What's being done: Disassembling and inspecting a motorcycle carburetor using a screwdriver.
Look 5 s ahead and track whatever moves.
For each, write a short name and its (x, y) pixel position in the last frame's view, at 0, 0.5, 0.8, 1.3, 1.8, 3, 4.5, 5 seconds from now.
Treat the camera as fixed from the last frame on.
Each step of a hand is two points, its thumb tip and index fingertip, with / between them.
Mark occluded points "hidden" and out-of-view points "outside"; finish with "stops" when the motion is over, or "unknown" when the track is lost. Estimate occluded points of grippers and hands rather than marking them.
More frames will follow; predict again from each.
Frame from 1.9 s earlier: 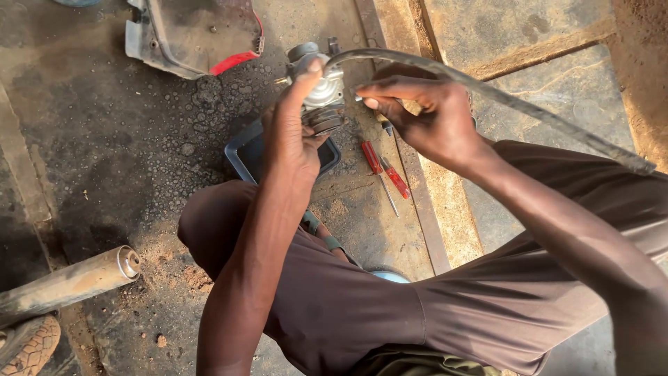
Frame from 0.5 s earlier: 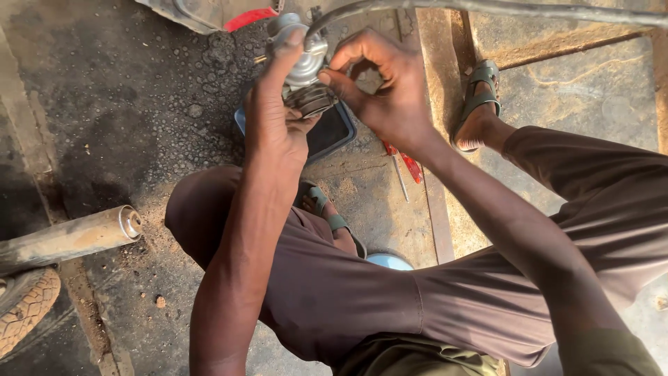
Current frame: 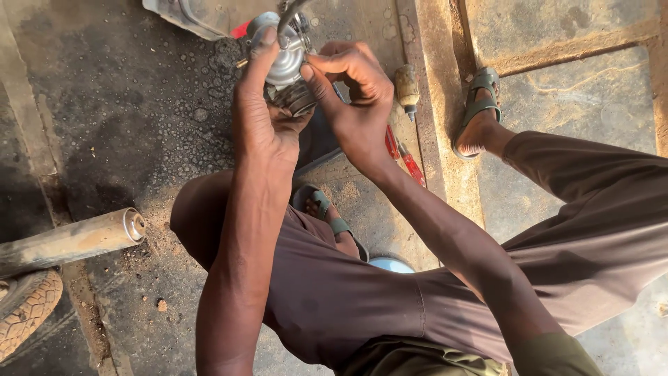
metal carburetor with black hose: (284, 61) (281, 58) (281, 61) (286, 57) (291, 55) (304, 52) (327, 54) (362, 76)
long red-handled screwdriver: (396, 157) (396, 157) (396, 157) (396, 157) (396, 157) (396, 157) (517, 66) (527, 94)
left hand: (263, 47)/(282, 42) (261, 39)/(279, 39) (262, 42)/(280, 42) (271, 38)/(285, 39) (276, 36)/(289, 39) (293, 31)/(298, 33) (368, 83)/(300, 21) (394, 111)/(341, 45)
right hand: (305, 76)/(309, 61) (302, 71)/(309, 55) (302, 78)/(307, 60) (309, 74)/(314, 57) (309, 75)/(319, 61) (321, 69)/(333, 53) (566, 44)/(551, 8) unknown

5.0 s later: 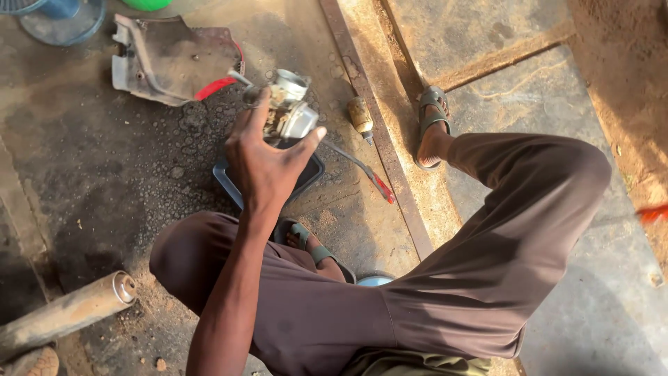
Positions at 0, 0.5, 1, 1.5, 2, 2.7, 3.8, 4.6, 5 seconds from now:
metal carburetor with black hose: (286, 108) (301, 108) (298, 109) (297, 110) (298, 110) (298, 109) (310, 133) (282, 107) (284, 108)
long red-handled screwdriver: (420, 98) (428, 121) (438, 149) (426, 149) (432, 152) (411, 163) (402, 190) (388, 181) (385, 176)
left hand: (318, 130)/(265, 88) (329, 130)/(284, 84) (325, 126)/(294, 95) (326, 128)/(295, 96) (327, 128)/(284, 90) (326, 131)/(274, 88) (336, 154)/(295, 111) (309, 120)/(289, 110) (311, 122)/(292, 112)

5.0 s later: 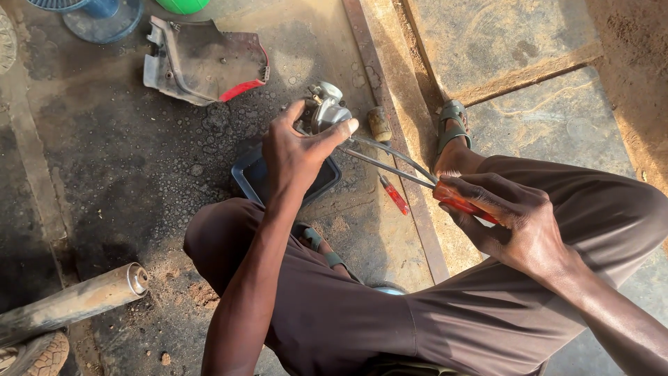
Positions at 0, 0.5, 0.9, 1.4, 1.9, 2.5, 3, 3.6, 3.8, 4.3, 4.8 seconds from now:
metal carburetor with black hose: (325, 110) (328, 114) (338, 120) (344, 123) (345, 122) (341, 118) (341, 117) (343, 116) (348, 116) (347, 117) (339, 117)
long red-handled screwdriver: (422, 183) (421, 185) (421, 193) (416, 207) (411, 207) (408, 205) (406, 207) (411, 205) (416, 209) (412, 209) (408, 201)
left hand: (352, 125)/(331, 113) (356, 130)/(328, 120) (365, 138)/(336, 121) (371, 147)/(334, 115) (371, 147)/(339, 115) (366, 143)/(326, 102) (370, 140)/(340, 116) (368, 137)/(335, 106) (374, 140)/(340, 104) (371, 140)/(339, 111) (366, 139)/(336, 118)
right hand: (457, 219)/(450, 184) (459, 211)/(442, 198) (446, 218)/(457, 198) (447, 213)/(433, 225) (447, 209)/(429, 220) (433, 223)/(425, 222) (427, 233)/(428, 209) (430, 227)/(433, 202) (432, 229)/(426, 213) (437, 228)/(428, 218) (425, 235)/(430, 204)

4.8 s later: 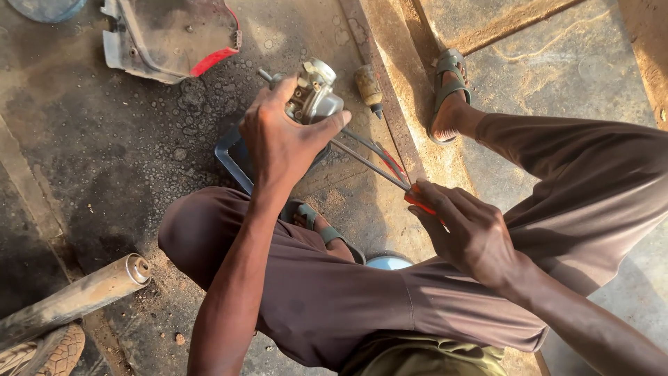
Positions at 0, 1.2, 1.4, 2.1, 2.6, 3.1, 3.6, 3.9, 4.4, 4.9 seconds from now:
metal carburetor with black hose: (311, 94) (312, 100) (314, 101) (319, 106) (322, 108) (321, 108) (319, 107) (316, 110) (300, 95) (303, 94)
long red-handled screwdriver: (395, 181) (390, 189) (388, 190) (441, 179) (431, 164) (428, 164) (423, 161) (412, 164) (411, 151) (443, 200)
left hand: (343, 115)/(308, 94) (340, 123)/(307, 104) (342, 124)/(306, 93) (349, 130)/(315, 107) (350, 130)/(319, 109) (351, 131)/(319, 111) (345, 130)/(308, 97) (342, 133)/(304, 104) (328, 112)/(297, 90) (325, 116)/(275, 89)
right hand: (416, 215)/(418, 183) (410, 221)/(408, 193) (409, 224)/(409, 196) (470, 222)/(472, 192) (455, 199)/(460, 165) (450, 197)/(454, 167) (443, 190)/(444, 162) (431, 194)/(431, 171) (435, 175)/(432, 152) (444, 235)/(449, 211)

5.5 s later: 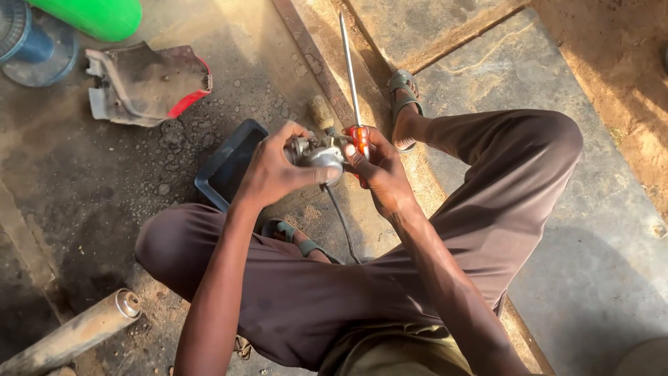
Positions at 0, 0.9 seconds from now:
long red-handled screwdriver: (356, 111) (369, 120)
left hand: (331, 175)/(309, 142) (287, 148)/(324, 137)

